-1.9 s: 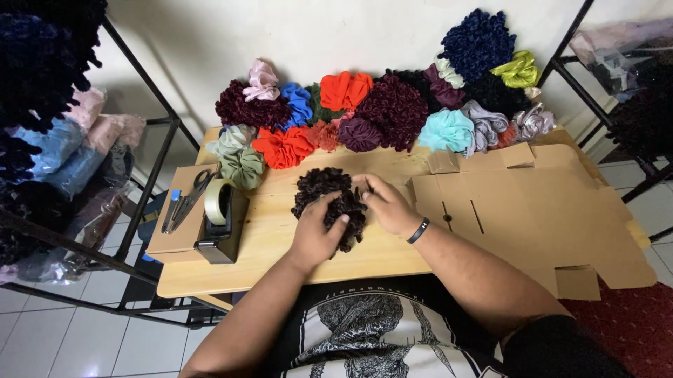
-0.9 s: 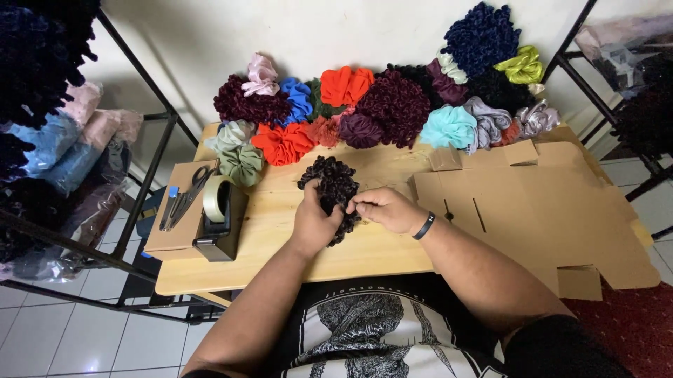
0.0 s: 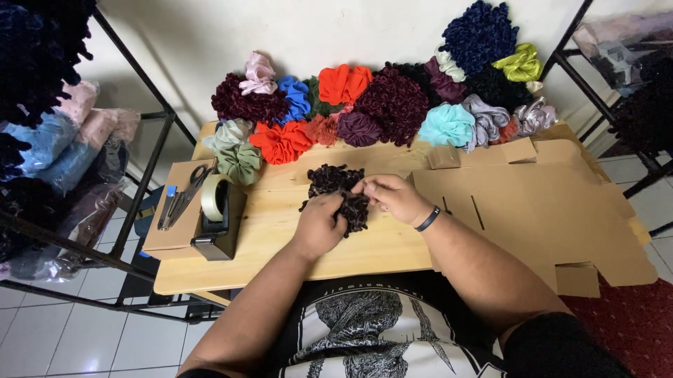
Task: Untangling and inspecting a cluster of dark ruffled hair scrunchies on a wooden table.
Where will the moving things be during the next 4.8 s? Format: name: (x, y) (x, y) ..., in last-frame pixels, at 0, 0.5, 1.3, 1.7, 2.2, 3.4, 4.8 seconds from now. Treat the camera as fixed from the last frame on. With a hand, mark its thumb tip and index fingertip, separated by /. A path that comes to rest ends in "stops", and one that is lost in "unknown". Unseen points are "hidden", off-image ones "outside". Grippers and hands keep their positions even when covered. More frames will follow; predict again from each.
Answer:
left hand: (341, 214)/(346, 207) (346, 212)/(342, 212) (347, 212)/(336, 217) (347, 214)/(338, 214) (346, 215)/(337, 218) (348, 209)/(339, 207) (355, 223)/(343, 220)
right hand: (368, 185)/(359, 190) (367, 183)/(359, 186) (362, 185)/(356, 183) (362, 187)/(356, 186) (362, 186)/(357, 184) (371, 185)/(356, 181) (360, 191)/(355, 173)

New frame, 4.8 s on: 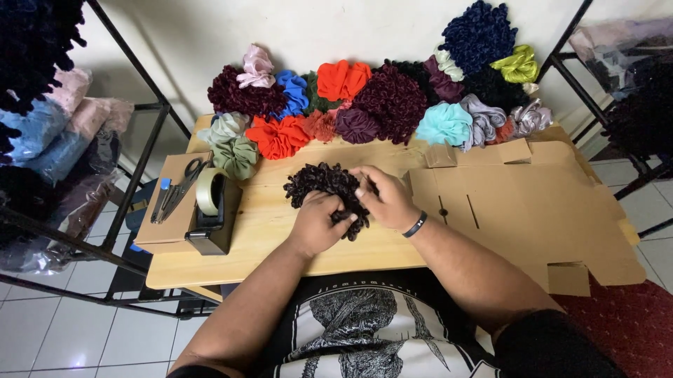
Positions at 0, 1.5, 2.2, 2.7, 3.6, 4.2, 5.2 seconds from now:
left hand: (352, 218)/(340, 215) (352, 219)/(343, 199) (346, 210)/(339, 209) (340, 217)/(339, 176) (346, 216)/(344, 175) (335, 205)/(323, 176) (338, 207)/(331, 200)
right hand: (358, 186)/(353, 168) (359, 185)/(359, 184) (356, 188)/(346, 197) (367, 181)/(355, 183) (349, 201)/(343, 198) (348, 198)/(339, 190) (359, 184)/(350, 178)

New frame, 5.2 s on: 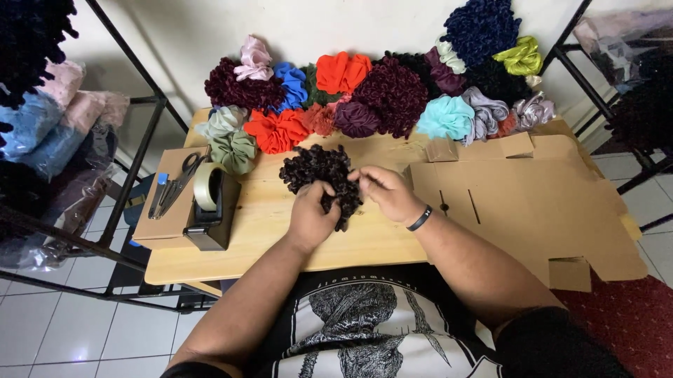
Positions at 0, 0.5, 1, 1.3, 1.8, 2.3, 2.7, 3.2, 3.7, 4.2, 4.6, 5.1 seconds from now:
dark brown ruffled scrunchie: (321, 184) (327, 183) (329, 186) (328, 187) (335, 191) (334, 188) (335, 190) (336, 193) stops
small metal thread snips: hidden hidden hidden hidden (363, 182) (365, 185) (373, 196) (371, 191) (372, 190) (371, 192) (367, 189) (361, 185)
left hand: (337, 202)/(331, 195) (336, 206)/(346, 200) (334, 211)/(333, 170) (331, 209)/(337, 182) (338, 207)/(333, 188) (333, 204)/(346, 194) (341, 204)/(339, 201) (341, 215)/(344, 194) (341, 214)/(348, 191) (349, 208)/(350, 199) (354, 218)/(357, 205) (343, 194)/(351, 173)
right hand: (359, 178)/(350, 173) (359, 188)/(351, 192) (355, 193)/(346, 189) (360, 187)/(349, 187) (367, 180)/(353, 169) (365, 181)/(360, 189) (365, 182)/(356, 185) (369, 177)/(358, 177) (371, 177)/(363, 184) (366, 181)/(351, 180) (363, 183)/(348, 177) (360, 189)/(352, 193)

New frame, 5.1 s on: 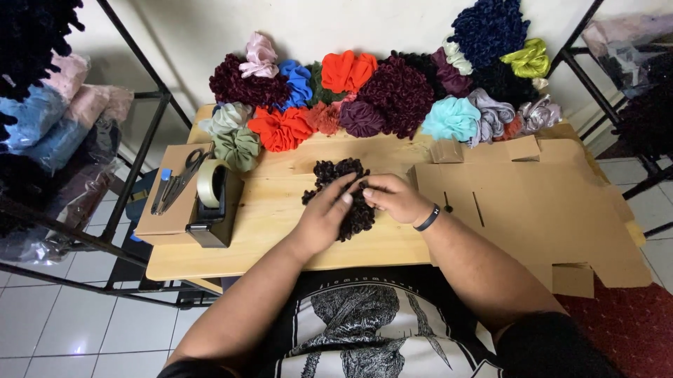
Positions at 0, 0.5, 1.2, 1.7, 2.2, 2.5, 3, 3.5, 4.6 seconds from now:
dark brown ruffled scrunchie: (341, 197) (333, 184) (335, 185) (336, 185) (336, 188) (340, 189) (340, 190) (340, 193) (333, 183)
small metal thread snips: (365, 186) hidden hidden hidden hidden hidden hidden hidden (378, 169)
left hand: (346, 195)/(355, 174) (347, 206)/(345, 186) (345, 215)/(357, 196) (350, 212)/(341, 185) (347, 218)/(357, 202) (347, 217)/(356, 207) (351, 201)/(340, 212) (352, 208)/(350, 188) (347, 199)/(349, 198)
right hand: (363, 190)/(356, 193) (372, 182)/(358, 183) (362, 197)/(355, 204) (365, 186)/(355, 190) (373, 178)/(360, 182) (364, 181)/(355, 181) (363, 190)/(360, 200) (366, 184)/(356, 191) (373, 171)/(367, 166)

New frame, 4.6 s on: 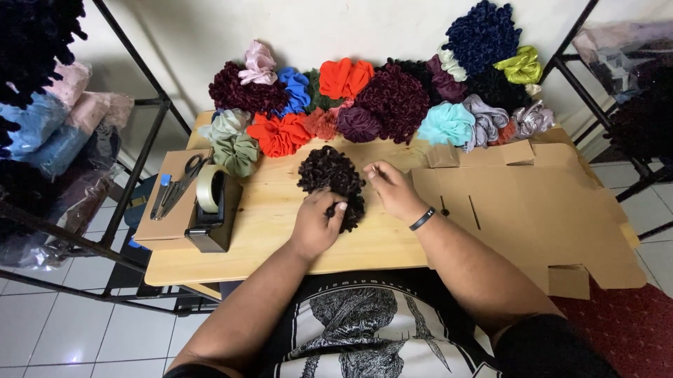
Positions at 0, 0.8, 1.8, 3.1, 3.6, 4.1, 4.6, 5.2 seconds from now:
small metal thread snips: (376, 173) (369, 182) (373, 176) (367, 180) (370, 179) (367, 185) (370, 180) (372, 179)
left hand: (346, 203)/(347, 202) (335, 194)/(334, 177) (339, 194)/(333, 183) (337, 194)/(335, 173) (352, 211)/(345, 193) (340, 199)/(321, 165) (343, 202)/(342, 188) (338, 200)/(327, 181)
right hand: (371, 175)/(365, 170) (363, 190)/(358, 184) (362, 183)/(361, 176) (363, 176)/(354, 174) (359, 183)/(359, 173) (362, 183)/(350, 179) (365, 177)/(351, 168) (368, 181)/(355, 173)

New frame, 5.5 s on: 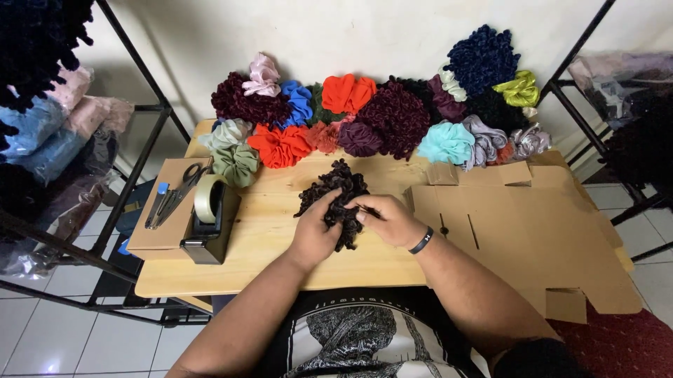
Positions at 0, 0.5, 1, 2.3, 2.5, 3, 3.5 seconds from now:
small metal thread snips: (369, 211) hidden hidden (369, 206) (377, 194) (368, 210) (370, 200)
left hand: (337, 218)/(338, 186) (346, 216)/(345, 217) (344, 213)/(325, 205) (335, 215)/(345, 199) (332, 216)/(343, 202) (349, 223)/(341, 206) (349, 221)/(350, 201)
right hand: (356, 212)/(347, 202) (362, 198)/(345, 195) (362, 202)/(354, 209) (356, 209)/(354, 184) (369, 199)/(367, 173) (356, 212)/(359, 209) (363, 199)/(353, 181)

